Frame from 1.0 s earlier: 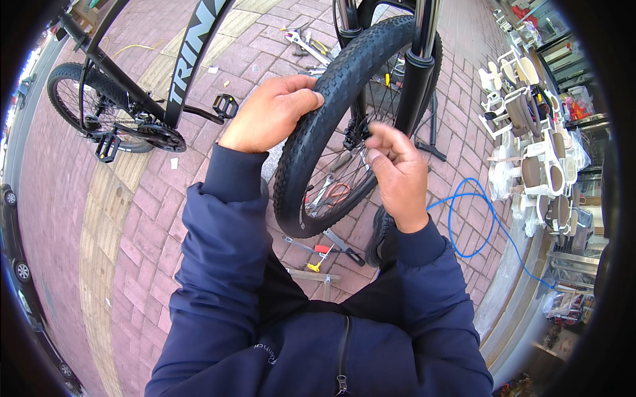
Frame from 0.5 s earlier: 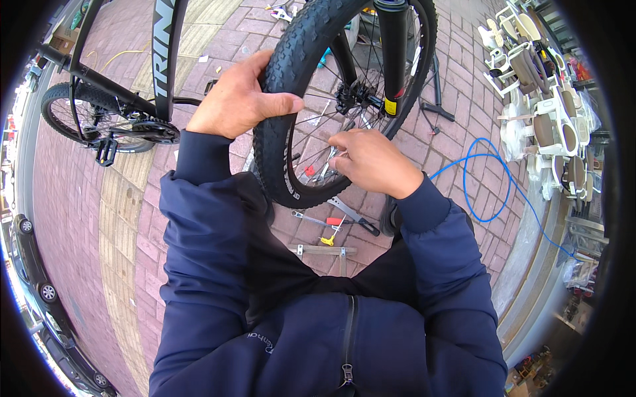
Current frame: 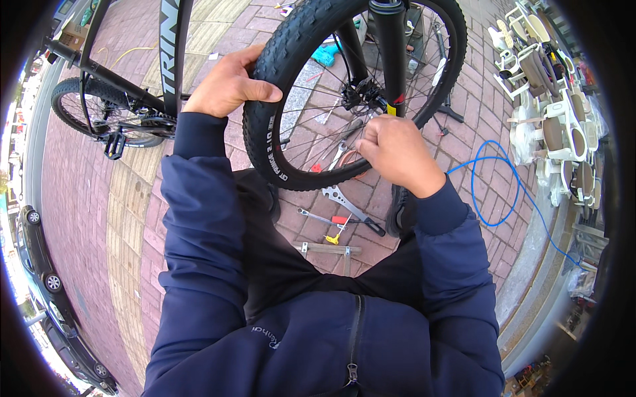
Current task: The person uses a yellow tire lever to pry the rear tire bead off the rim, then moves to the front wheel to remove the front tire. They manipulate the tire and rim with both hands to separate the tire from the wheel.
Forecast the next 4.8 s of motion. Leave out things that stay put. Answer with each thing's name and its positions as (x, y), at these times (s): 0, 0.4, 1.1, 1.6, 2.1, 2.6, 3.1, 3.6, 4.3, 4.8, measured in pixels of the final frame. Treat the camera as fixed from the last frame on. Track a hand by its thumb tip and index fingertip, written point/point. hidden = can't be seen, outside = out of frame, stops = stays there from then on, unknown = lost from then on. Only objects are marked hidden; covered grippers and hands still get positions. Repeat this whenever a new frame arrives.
bicycle front wheel with black knobby tire: (358, 95) (359, 94) (361, 93) (370, 91) (366, 92) (371, 89) (371, 89) (369, 86) (358, 77) (350, 77)
left hand: (277, 94)/(281, 58) (276, 94)/(280, 58) (294, 84)/(282, 61) (294, 75)/(284, 48) (294, 79)/(275, 51) (296, 70)/(265, 33) (299, 76)/(275, 49) (302, 76)/(278, 49) (276, 65)/(287, 61) (293, 84)/(291, 59)
right hand: (365, 142)/(371, 134) (391, 93)/(405, 71) (393, 89)/(409, 70) (399, 91)/(406, 73) (392, 94)/(404, 73) (385, 98)/(403, 76) (383, 101)/(402, 75) (384, 100)/(401, 77) (304, 84)/(314, 75) (310, 72)/(298, 64)

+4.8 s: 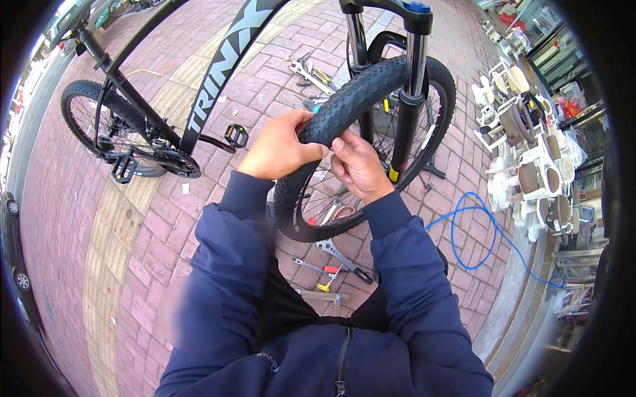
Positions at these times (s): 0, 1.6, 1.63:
left hand: (320, 148)/(317, 123) (313, 136)/(324, 141) (314, 136)/(324, 141)
right hand: (335, 140)/(323, 130) (323, 133)/(325, 134) (324, 133)/(326, 134)

